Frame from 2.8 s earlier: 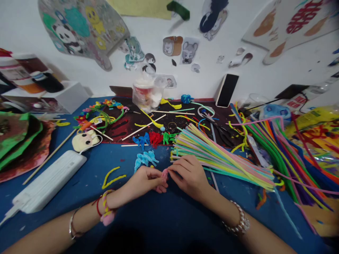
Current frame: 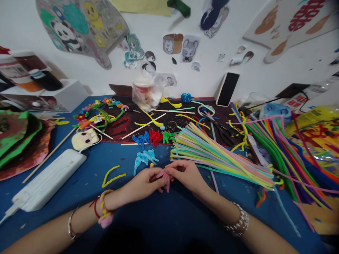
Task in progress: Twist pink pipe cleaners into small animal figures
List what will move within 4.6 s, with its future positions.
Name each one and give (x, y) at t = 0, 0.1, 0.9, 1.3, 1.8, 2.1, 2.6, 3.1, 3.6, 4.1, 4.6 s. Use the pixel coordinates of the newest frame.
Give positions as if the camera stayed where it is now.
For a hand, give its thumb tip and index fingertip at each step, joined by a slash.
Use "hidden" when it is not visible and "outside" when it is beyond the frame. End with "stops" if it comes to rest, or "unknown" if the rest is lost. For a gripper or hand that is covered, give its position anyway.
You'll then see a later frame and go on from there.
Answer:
left hand: (171, 178)/(170, 185) (169, 177)/(169, 188) (167, 174)/(169, 180) (167, 177)/(166, 182) (169, 182)/(168, 184) (169, 181)/(168, 181) (172, 182)/(169, 190) (165, 173)/(164, 187) (167, 175)/(168, 187) (168, 179)/(165, 197) (164, 171)/(161, 195)

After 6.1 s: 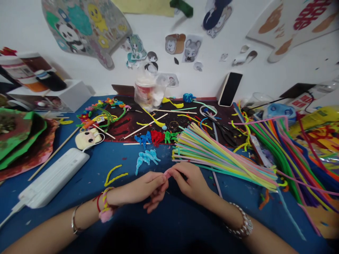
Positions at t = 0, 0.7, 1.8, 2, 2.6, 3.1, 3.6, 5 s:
left hand: (169, 178)/(165, 192) (170, 176)/(172, 190) (163, 174)/(159, 181) (161, 174)/(155, 181) (162, 176)/(157, 183) (161, 176)/(156, 181) (161, 180)/(161, 187) (162, 172)/(162, 179)
right hand: (172, 170)/(169, 176) (168, 170)/(169, 183) (166, 175)/(171, 183) (166, 174)/(170, 183) (168, 176)/(172, 185) (167, 176)/(171, 183) (165, 180)/(167, 185) (171, 173)/(168, 173)

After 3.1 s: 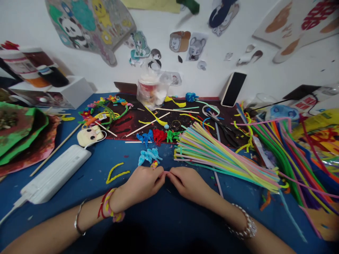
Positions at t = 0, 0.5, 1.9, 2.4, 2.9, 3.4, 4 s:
pink pipe cleaner figure: (167, 173) (166, 176) (167, 168) (167, 169) (169, 183) (170, 176) (170, 174)
left hand: (163, 174)/(158, 180) (163, 179)/(162, 186) (164, 170)/(164, 178) (163, 171)/(162, 179) (166, 183)/(166, 192) (159, 177)/(163, 180) (161, 174)/(164, 179)
right hand: (169, 175)/(173, 182) (167, 178)/(169, 183) (174, 172)/(171, 172) (171, 174)/(169, 177) (168, 186)/(172, 188) (170, 187)/(165, 192) (169, 178)/(170, 182)

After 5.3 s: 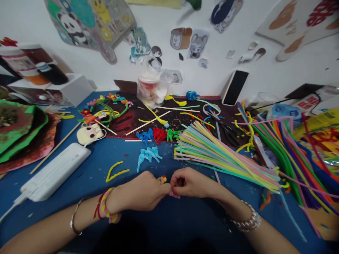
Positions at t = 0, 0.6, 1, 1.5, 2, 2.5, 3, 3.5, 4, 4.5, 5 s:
pink pipe cleaner figure: (174, 194) (169, 186) (166, 169) (168, 171) (167, 174) (166, 179) (166, 172) (166, 176) (167, 173) (165, 185) (169, 168)
left hand: (162, 193)/(163, 195) (161, 188)/(160, 191) (161, 172)/(161, 179) (161, 175)/(160, 179) (162, 175)/(161, 183) (167, 178)/(157, 185) (166, 171)/(161, 183) (165, 174)/(156, 181) (167, 168)/(160, 180) (163, 173)/(162, 177) (166, 166)/(166, 168)
right hand: (174, 193)/(174, 194) (172, 183)/(170, 186) (170, 181)/(166, 184) (169, 175)/(168, 171) (169, 175)/(168, 177) (176, 185)/(166, 183) (173, 175)/(168, 174) (169, 180)/(167, 177) (168, 174)/(168, 175) (169, 174)/(167, 177) (174, 164)/(172, 164)

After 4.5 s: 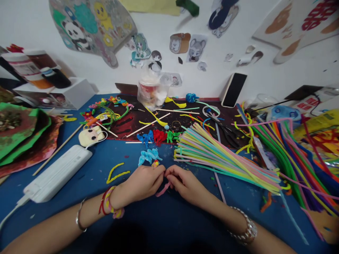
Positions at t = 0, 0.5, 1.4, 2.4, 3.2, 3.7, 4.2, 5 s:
pink pipe cleaner figure: (165, 186) (168, 169) (166, 173) (166, 173) (168, 170) stops
left hand: (162, 174)/(162, 178) (165, 168)/(165, 170) (162, 178)/(160, 182) (160, 173)/(159, 176) (165, 165)/(163, 179) (168, 170)/(158, 180) (168, 172)/(168, 181) (165, 170)/(167, 178)
right hand: (169, 176)/(166, 178) (174, 166)/(172, 165) (168, 176)/(171, 185) (169, 179)/(173, 189) (173, 172)/(174, 176) (172, 173)/(176, 179) (173, 172)/(177, 178) (171, 172)/(173, 179)

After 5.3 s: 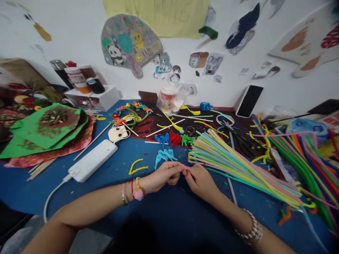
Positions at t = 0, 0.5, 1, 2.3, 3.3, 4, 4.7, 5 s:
left hand: (184, 166)/(185, 174) (185, 167)/(186, 173) (184, 165)/(179, 173) (185, 165)/(185, 164) (187, 169)/(187, 167) (187, 169)/(184, 179) (182, 172)/(180, 182) (180, 175)/(180, 183)
right hand: (186, 171)/(186, 180) (185, 173)/(185, 180) (186, 170)/(186, 177) (187, 167)/(187, 177) (188, 174)/(186, 174) (185, 167)/(185, 171) (186, 171)/(188, 178) (188, 171)/(191, 180)

